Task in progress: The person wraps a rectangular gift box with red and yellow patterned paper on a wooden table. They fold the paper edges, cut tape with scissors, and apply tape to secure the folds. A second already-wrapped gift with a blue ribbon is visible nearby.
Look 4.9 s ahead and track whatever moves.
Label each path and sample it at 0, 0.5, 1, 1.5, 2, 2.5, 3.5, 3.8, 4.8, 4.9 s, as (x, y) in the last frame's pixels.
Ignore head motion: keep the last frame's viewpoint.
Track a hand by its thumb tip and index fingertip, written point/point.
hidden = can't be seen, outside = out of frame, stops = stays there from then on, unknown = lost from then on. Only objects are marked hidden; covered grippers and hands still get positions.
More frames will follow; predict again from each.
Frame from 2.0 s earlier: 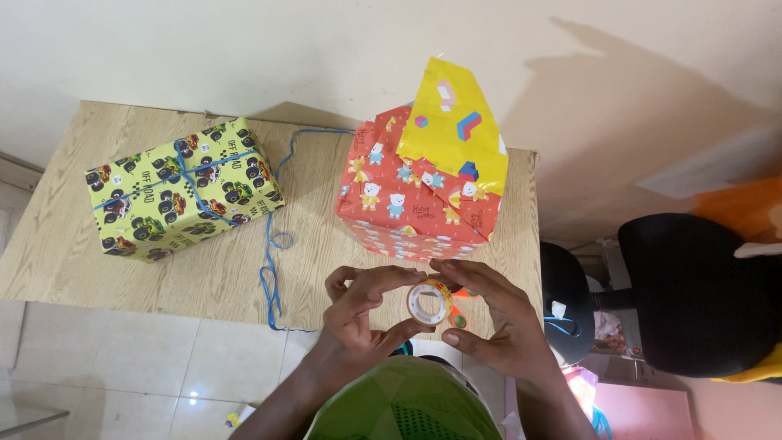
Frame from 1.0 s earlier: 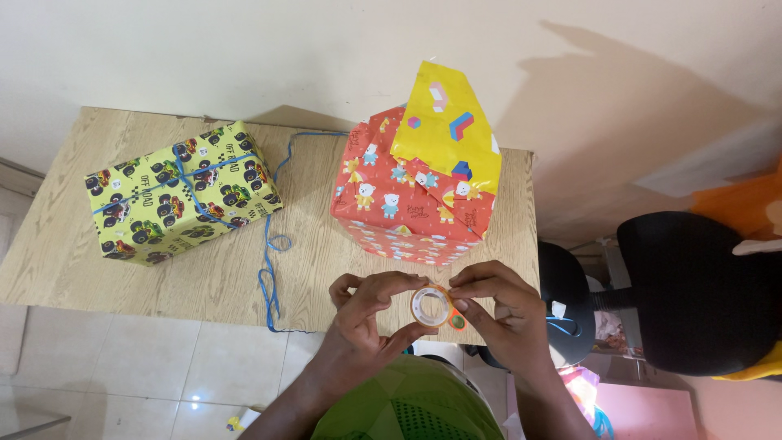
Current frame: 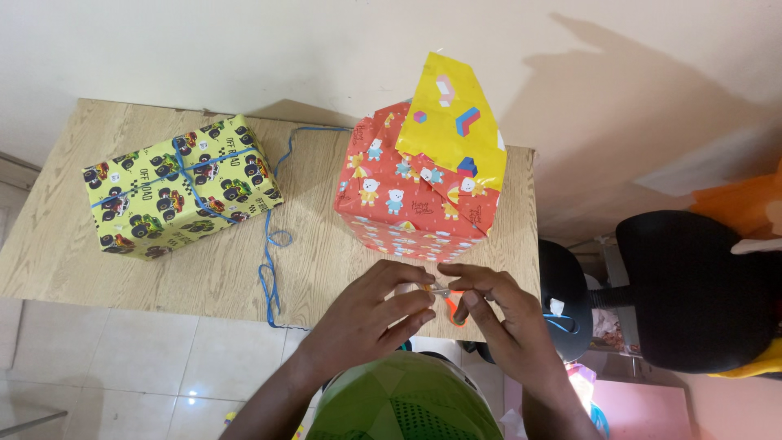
small roll of clear tape: (413, 293) (419, 305) (400, 299) (386, 299) (381, 300) (381, 310) (382, 315) (383, 317) hidden hidden
orange-handled scissors: (452, 299) (452, 299) (452, 299) (445, 296) (454, 323) (431, 312) (440, 318) (443, 315) (464, 299) (463, 300)
left hand: (431, 319)/(430, 299) (437, 325)/(443, 300) (418, 317)/(429, 285) (408, 319)/(416, 282) (401, 321)/(411, 284) (403, 334)/(415, 295) (404, 337)/(414, 298) (402, 342)/(415, 292) (370, 288)/(366, 250) (370, 289)/(368, 252)
right hand: (468, 297)/(458, 286) (484, 275)/(462, 273) (466, 319)/(460, 286) (459, 315)/(459, 288) (464, 378)/(462, 329) (465, 368)/(458, 316) (458, 367)/(452, 315) (458, 362)/(451, 312) (472, 321)/(471, 295) (471, 320)/(470, 294)

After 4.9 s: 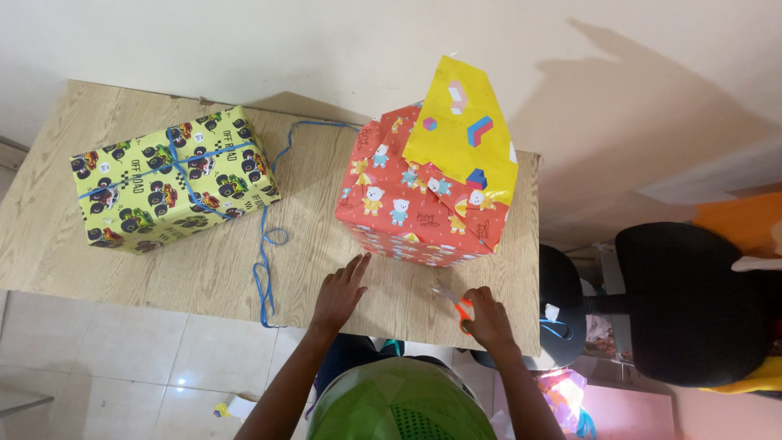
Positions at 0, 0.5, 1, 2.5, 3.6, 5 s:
gift box in red and yellow paper: (426, 185) (426, 185) (426, 185) (426, 185) (426, 185) (441, 169)
orange-handled scissors: (461, 304) (455, 301) (449, 287) stops
left hand: (366, 290)/(366, 252) (368, 282)/(356, 251) (355, 294)/(329, 250) (413, 185)/(431, 160) (411, 185)/(428, 168) (410, 209)/(425, 184)
right hand: (466, 324)/(466, 298) (462, 320)/(462, 290) (446, 297)/(448, 274) (471, 208)/(481, 187) (462, 191)/(460, 189) (445, 189)/(449, 186)

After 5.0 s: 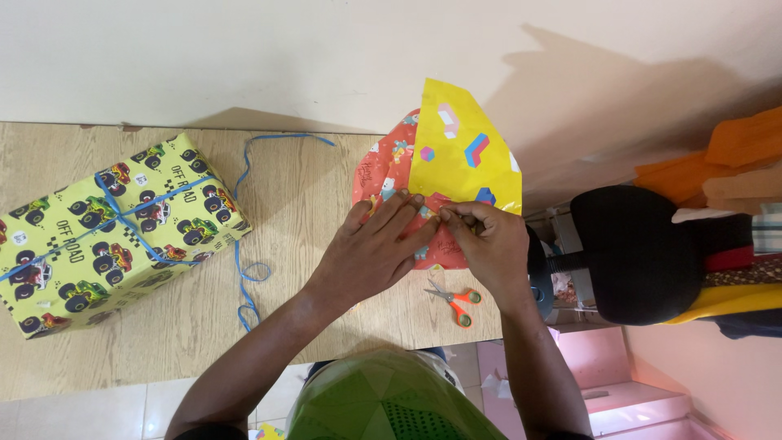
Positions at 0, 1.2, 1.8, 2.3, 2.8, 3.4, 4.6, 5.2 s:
gift box in red and yellow paper: (436, 189) (439, 193) (439, 192) (438, 191) (434, 189) (434, 188) (395, 240) (389, 205)
left hand: (414, 243)/(430, 217) (417, 248)/(428, 229) (413, 241)/(414, 227) (406, 236)/(396, 199) (398, 182)/(366, 135) (416, 177)/(375, 120) (384, 266)/(342, 216) (378, 281)/(358, 249)
right hand: (446, 214)/(448, 207) (447, 213)/(474, 178) (443, 212)/(478, 179) (515, 198)/(539, 172) (487, 176)/(484, 165) (483, 178)/(477, 166) (455, 247)/(452, 234) (437, 279)/(435, 268)

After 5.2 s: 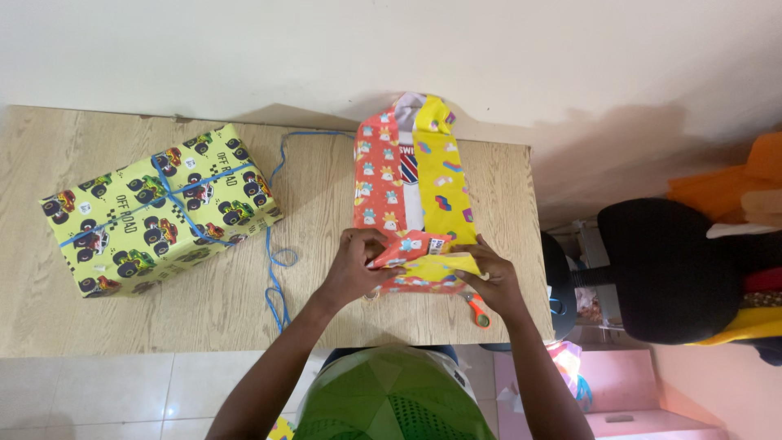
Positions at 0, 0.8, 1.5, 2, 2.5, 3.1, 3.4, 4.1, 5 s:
gift box in red and yellow paper: (414, 199) (404, 186) stops
left hand: (400, 272)/(382, 240) (384, 277)/(369, 250) (387, 271)/(370, 235) (372, 263)/(361, 252) (371, 258)/(355, 245) (355, 268)/(348, 261) (354, 262)/(343, 262) (370, 264)/(342, 236) (364, 247)/(346, 241)
right hand: (458, 274)/(456, 264) (430, 282)/(441, 274) (433, 270)/(441, 263) (428, 263)/(441, 252) (403, 273)/(395, 255) (399, 273)/(374, 253) (384, 277)/(374, 252) (381, 273)/(374, 247) (378, 271)/(374, 244)

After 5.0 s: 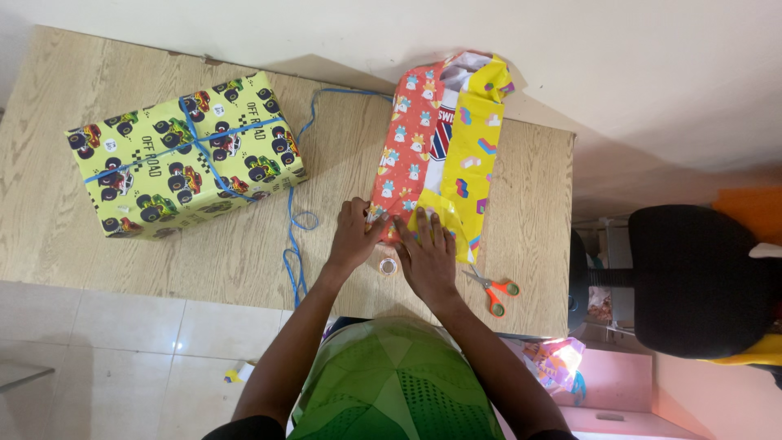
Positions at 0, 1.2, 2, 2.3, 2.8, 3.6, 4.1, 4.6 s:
gift box in red and yellow paper: (439, 156) (438, 172) stops
small roll of clear tape: (389, 266) (389, 266) (403, 298) (448, 337) (511, 402) (502, 405) (487, 408) (464, 383)
left hand: (386, 219)/(368, 209) (364, 278)/(351, 259) (407, 317)/(399, 283) (445, 359)/(445, 310) (500, 416)/(506, 374) (502, 428)/(493, 386) (490, 430)/(479, 390) (469, 397)/(452, 367)
right hand: (398, 245)/(397, 217) (429, 310)/(431, 303) (436, 327)/(452, 302) (455, 360)/(476, 300) (514, 406)/(516, 376) (506, 399)/(504, 372) (492, 393)/(493, 386) (485, 382)/(483, 377)

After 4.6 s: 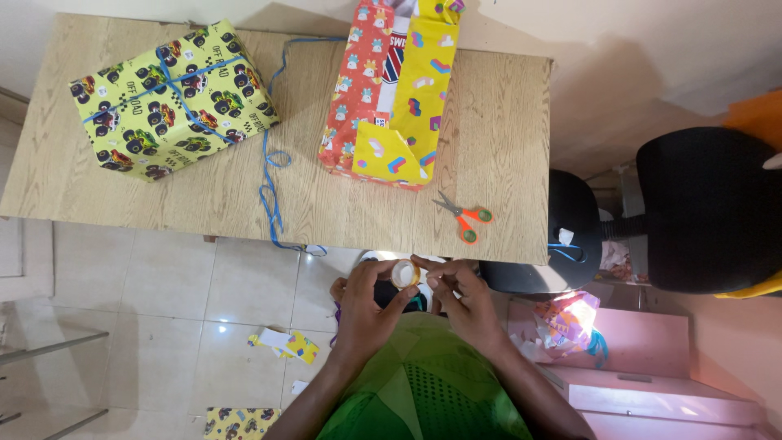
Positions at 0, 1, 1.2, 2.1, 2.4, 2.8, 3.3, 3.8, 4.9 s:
small roll of clear tape: (406, 274) (345, 235) (342, 235) (345, 221) (343, 216) (341, 214) (336, 219) stops
orange-handled scissors: (463, 215) (463, 215) (463, 215) (469, 229) (470, 237) (425, 267) (404, 254) stops
left hand: (414, 290)/(397, 264) (357, 254)/(370, 231) (353, 255)/(369, 232) (352, 244)/(369, 214) (351, 241)/(366, 208) (350, 241)/(367, 207) (344, 244)/(362, 210) stops
right hand: (435, 280)/(433, 274) (399, 218)/(384, 223) (396, 212)/(381, 225) (476, 249)/(479, 222) (475, 256)/(479, 235) (425, 308)/(425, 263) (405, 295)/(404, 254) (401, 296)/(400, 255) (400, 290)/(397, 257)

